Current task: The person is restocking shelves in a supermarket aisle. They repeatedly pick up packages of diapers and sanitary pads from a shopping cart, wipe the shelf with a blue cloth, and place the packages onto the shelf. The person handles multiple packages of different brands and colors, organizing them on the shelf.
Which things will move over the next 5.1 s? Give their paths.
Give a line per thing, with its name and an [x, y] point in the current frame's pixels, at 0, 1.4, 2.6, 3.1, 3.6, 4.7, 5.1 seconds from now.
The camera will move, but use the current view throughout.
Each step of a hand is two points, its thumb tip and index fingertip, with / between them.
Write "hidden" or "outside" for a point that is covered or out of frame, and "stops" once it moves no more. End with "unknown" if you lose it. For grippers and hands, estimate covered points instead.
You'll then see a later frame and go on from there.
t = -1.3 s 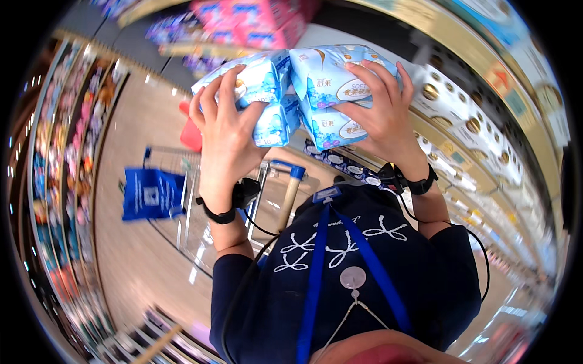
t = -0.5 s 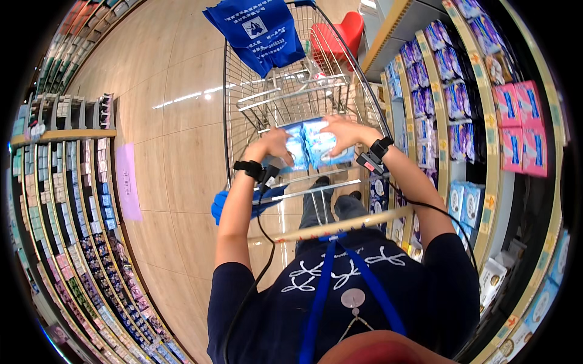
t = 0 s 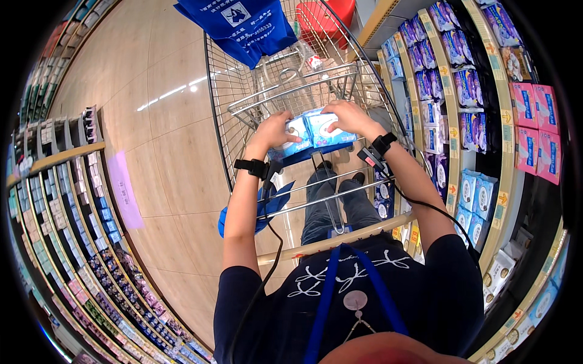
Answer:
light blue sanitary pad pack: [293, 130] [281, 126] stops
light blue sanitary pad pack: [297, 147] [284, 157] stops
light blue sanitary pad pack: [328, 123] [324, 109] stops
light blue sanitary pad pack: [332, 139] [328, 128] stops
blue cloth: [246, 212] [246, 212] [458, 197] [497, 206] [493, 173] [500, 209] [448, 157]
left hand: [298, 140]/[293, 119] [254, 167]/[243, 147] [468, 227]/[499, 202] [513, 221]/[529, 199] [504, 203]/[516, 191] [496, 221]/[502, 210] [464, 207]/[469, 182]
right hand: [329, 130]/[324, 112] [271, 156]/[266, 145] [499, 241]/[505, 240] [511, 220]/[522, 228] [509, 182]/[521, 182] [510, 233]/[519, 228] [478, 232]/[510, 215]

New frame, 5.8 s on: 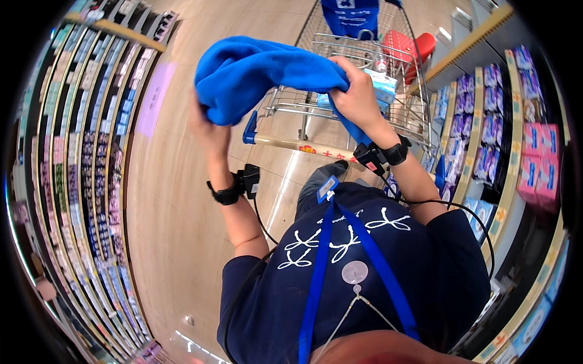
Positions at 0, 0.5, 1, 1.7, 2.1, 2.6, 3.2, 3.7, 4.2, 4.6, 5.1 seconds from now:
light blue sanitary pad pack: [347, 80] [347, 80] [338, 84] [338, 58] [386, 39] [465, 146] [475, 232] [485, 191] [491, 178] [499, 185] [503, 244]
light blue sanitary pad pack: [336, 98] [336, 98] [335, 104] [335, 93] [430, 110] [488, 207] [480, 233] [507, 240] [515, 225] stops
blue cloth: [264, 77] [287, 123] [294, 132] stops
left hand: [226, 97]/[207, 80] [265, 101]/[277, 78] [332, 77]/[323, 89] [329, 54]/[327, 69] [368, 29]/[372, 37] [468, 120]/[469, 117] [476, 219]/[490, 215] [486, 180]/[500, 158] [486, 168]/[496, 148] [494, 177]/[502, 160] [488, 245]/[515, 233]
right hand: [328, 87]/[323, 64] [322, 122]/[317, 108] [346, 100]/[350, 110] [348, 83]/[359, 90] [449, 119]/[452, 116] [494, 223]/[497, 200] [486, 248]/[480, 225] [503, 257]/[508, 264] [507, 233]/[517, 251] [511, 240]/[520, 260] [493, 260]/[497, 251]

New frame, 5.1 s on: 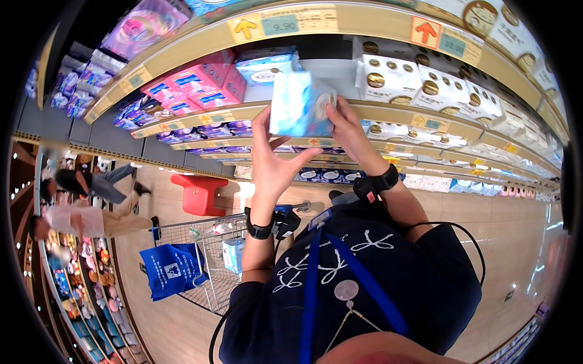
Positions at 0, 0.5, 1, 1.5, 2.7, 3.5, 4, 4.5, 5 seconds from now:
light blue sanitary pad pack: [302, 106] [349, 112] [297, 99] [263, 78] [263, 72] stops
light blue sanitary pad pack: [232, 255] [232, 255] [232, 255] [232, 255] [244, 245] [231, 193] [290, 151] [282, 157] [294, 165]
light blue sanitary pad pack: hidden hidden hidden hidden [259, 246] [252, 167] [326, 136] [355, 120] [337, 121]
left hand: [314, 144]/[278, 107] [333, 157]/[331, 132] [275, 118]/[255, 103] [253, 101]/[236, 92] [232, 251]/[243, 251] [260, 210]/[215, 190] [308, 168]/[292, 134] [288, 174]/[272, 140] [298, 184]/[285, 138]
right hand: [330, 104]/[319, 93] [356, 103]/[317, 111] [310, 116]/[327, 77] [281, 95]/[295, 59] [233, 248]/[245, 241] [268, 146]/[262, 150] [333, 132]/[332, 104] [380, 97]/[330, 101] [352, 117]/[341, 83]

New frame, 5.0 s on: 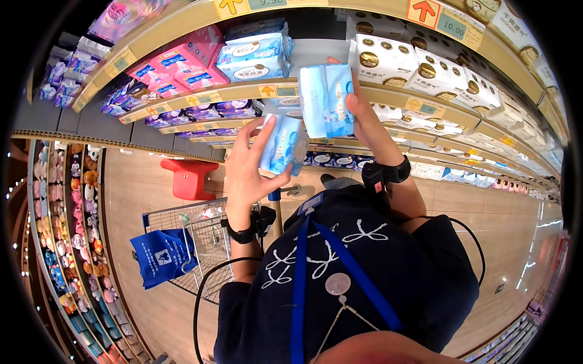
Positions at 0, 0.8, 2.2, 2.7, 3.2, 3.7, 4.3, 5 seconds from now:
light blue sanitary pad pack: [281, 146] [306, 145] [268, 100] [284, 116] [279, 117] [308, 79] [326, 50] [312, 49]
light blue sanitary pad pack: [327, 100] [300, 84] [319, 45] [319, 45] [319, 45] [319, 45] [319, 45] hidden
left hand: [286, 165]/[272, 117] [303, 159]/[273, 99] [271, 114]/[215, 81] [268, 143]/[238, 115] [261, 139]/[239, 110] [292, 105]/[263, 67] [269, 80]/[266, 55] [380, 73]/[384, 50]
right hand: [343, 96]/[332, 62] [322, 96]/[326, 72] [291, 108]/[289, 59] [319, 96]/[286, 98] [296, 136]/[291, 85] [319, 94]/[316, 75] [334, 67]/[325, 52] [433, 79]/[442, 66]

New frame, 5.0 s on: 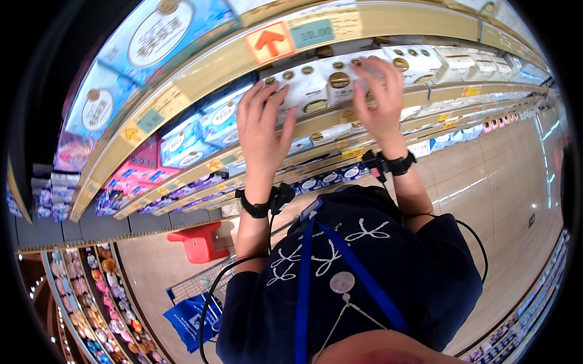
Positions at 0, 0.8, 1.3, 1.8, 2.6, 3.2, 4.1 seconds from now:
bunch of white and gold pad packs: [344, 77] [363, 77] [333, 120] [230, 309] [262, 290] [260, 289] [248, 293]
left hand: [295, 109]/[286, 86] [351, 101]/[330, 67] [287, 137]/[297, 118] [244, 316]/[223, 319] [266, 298]/[265, 298] [266, 309]/[274, 305] [258, 300]/[257, 309]
right hand: [352, 85]/[354, 67] [389, 90]/[386, 52] [391, 95]/[370, 85] [237, 273]/[216, 287] [260, 280]/[248, 277] [246, 268]/[243, 253] [235, 281]/[231, 271]

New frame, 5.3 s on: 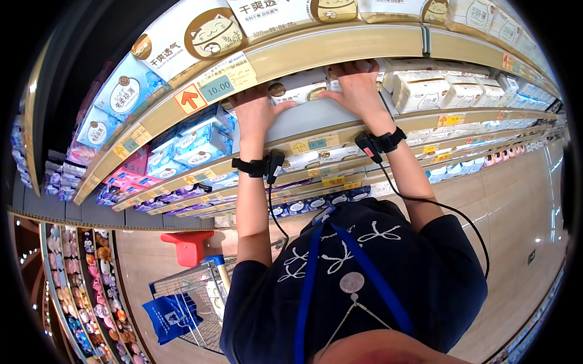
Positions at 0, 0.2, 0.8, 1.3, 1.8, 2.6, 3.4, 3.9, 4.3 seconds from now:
blue cloth: [265, 351] [265, 351] [265, 351] [265, 351] [265, 351] [265, 351] [265, 351] [265, 351] [296, 359]
bunch of white and gold pad packs: [301, 88] [298, 92] [309, 91] [265, 172] [209, 297] [233, 296] [235, 293] [239, 288] [239, 288]
left hand: [293, 104]/[267, 71] [292, 112]/[274, 76] [284, 110]/[280, 86] [213, 213]/[216, 199] [211, 322]/[189, 324] [208, 336]/[222, 335] [223, 324]/[229, 331] [229, 347]/[228, 349] outside
right hand: [322, 94]/[326, 59] [320, 99]/[319, 60] [337, 88]/[331, 65] [284, 157]/[256, 139] [198, 296]/[180, 299] [205, 293]/[210, 281] [210, 288]/[203, 277] [209, 306]/[206, 307] [245, 336]/[245, 338]

